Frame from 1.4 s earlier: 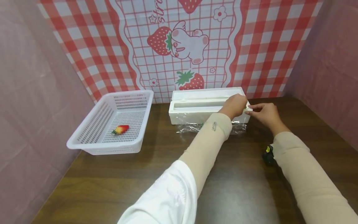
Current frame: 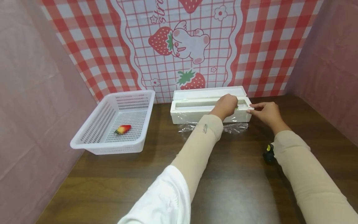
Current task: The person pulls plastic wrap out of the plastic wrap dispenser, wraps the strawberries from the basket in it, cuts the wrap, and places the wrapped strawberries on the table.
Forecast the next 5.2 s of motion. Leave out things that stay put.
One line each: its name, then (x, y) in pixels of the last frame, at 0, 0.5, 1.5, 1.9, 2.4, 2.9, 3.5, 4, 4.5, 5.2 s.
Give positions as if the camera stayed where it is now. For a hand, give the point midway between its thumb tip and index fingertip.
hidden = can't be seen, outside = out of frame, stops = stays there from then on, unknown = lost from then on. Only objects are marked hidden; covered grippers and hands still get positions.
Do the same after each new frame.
green sliding cutter: hidden hidden (226, 109) (220, 108) (215, 109) (212, 109) (209, 109) (201, 110) (196, 110) (194, 111)
left hand: (237, 108) (235, 107) (227, 109) (221, 110) (217, 110) (214, 110) (211, 110) (204, 110) (198, 111) (195, 111)

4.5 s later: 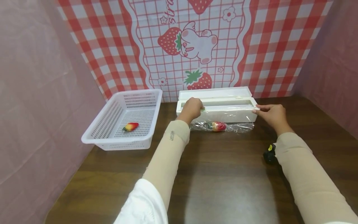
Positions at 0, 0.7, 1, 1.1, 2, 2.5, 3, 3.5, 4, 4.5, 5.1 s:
green sliding cutter: (203, 110) (200, 110) (199, 110) (199, 110) (196, 110) (195, 110) (193, 110) (192, 110) (190, 110) (187, 110) (182, 111)
left hand: (205, 110) (202, 110) (201, 110) (201, 110) (200, 109) (198, 110) (197, 110) (196, 110) (194, 110) (191, 110) (186, 110)

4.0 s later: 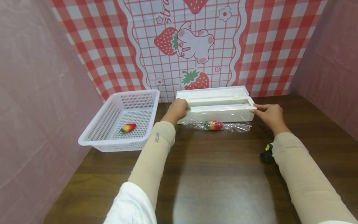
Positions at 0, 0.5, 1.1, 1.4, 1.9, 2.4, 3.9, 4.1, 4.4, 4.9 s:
red and yellow strawberry: (214, 125) (214, 125) (214, 125) (214, 125) (214, 125) (214, 125) (223, 140) stops
clear plastic wrap sheet: (215, 123) (215, 123) (215, 123) (215, 123) (215, 123) (215, 123) (226, 133) (227, 133) (226, 134) (222, 135)
green sliding cutter: (188, 110) (185, 111) (180, 111) stops
left hand: (192, 110) (188, 110) (184, 110) (182, 111) (180, 110) (204, 117) (226, 140) (226, 139) (225, 137) (220, 139)
right hand: (255, 107) (255, 107) (255, 107) (256, 107) (255, 107) (255, 107) (261, 106) (260, 101) (236, 126) (230, 139)

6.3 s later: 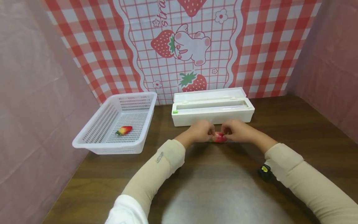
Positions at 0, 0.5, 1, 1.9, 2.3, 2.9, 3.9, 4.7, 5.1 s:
red and yellow strawberry: (219, 138) (218, 134) (218, 134) (220, 134) (220, 129) (220, 115) (224, 111) stops
clear plastic wrap sheet: (219, 137) (218, 134) (217, 135) (226, 136) (223, 129) (221, 114) (225, 111) (220, 113) (219, 112)
left hand: (215, 135) (215, 132) (203, 133) (223, 134) (222, 130) (224, 118) (230, 111) (214, 111) (211, 110)
right hand: (226, 135) (225, 133) (233, 134) (236, 127) (234, 127) (232, 109) stops

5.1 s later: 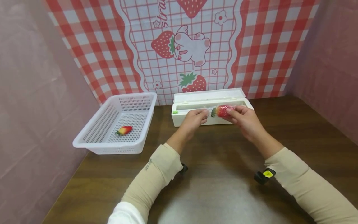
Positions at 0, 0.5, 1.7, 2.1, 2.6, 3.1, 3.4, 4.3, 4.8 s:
red and yellow strawberry: (222, 111) (220, 114) (219, 118) (219, 119) (216, 123) (202, 125) (190, 127) (170, 129) (171, 132)
clear plastic wrap sheet: (219, 112) (219, 114) (219, 118) (219, 119) (216, 123) (203, 125) (191, 127) (171, 129) (172, 132)
left hand: (210, 111) (215, 111) (215, 116) (214, 112) (221, 124) (205, 127) (195, 128) (172, 132) (174, 135)
right hand: (228, 109) (226, 110) (230, 115) (230, 115) (223, 119) (227, 121) (228, 124) (231, 128) (232, 128)

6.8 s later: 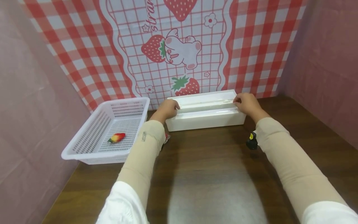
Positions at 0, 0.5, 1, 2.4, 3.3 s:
clear plastic wrap sheet: (207, 105) (206, 103) (207, 103) (205, 98) (206, 93)
left hand: (180, 111) (177, 109) (178, 105) (175, 98) (173, 91)
right hand: (237, 103) (237, 101) (239, 98) (242, 90) (242, 82)

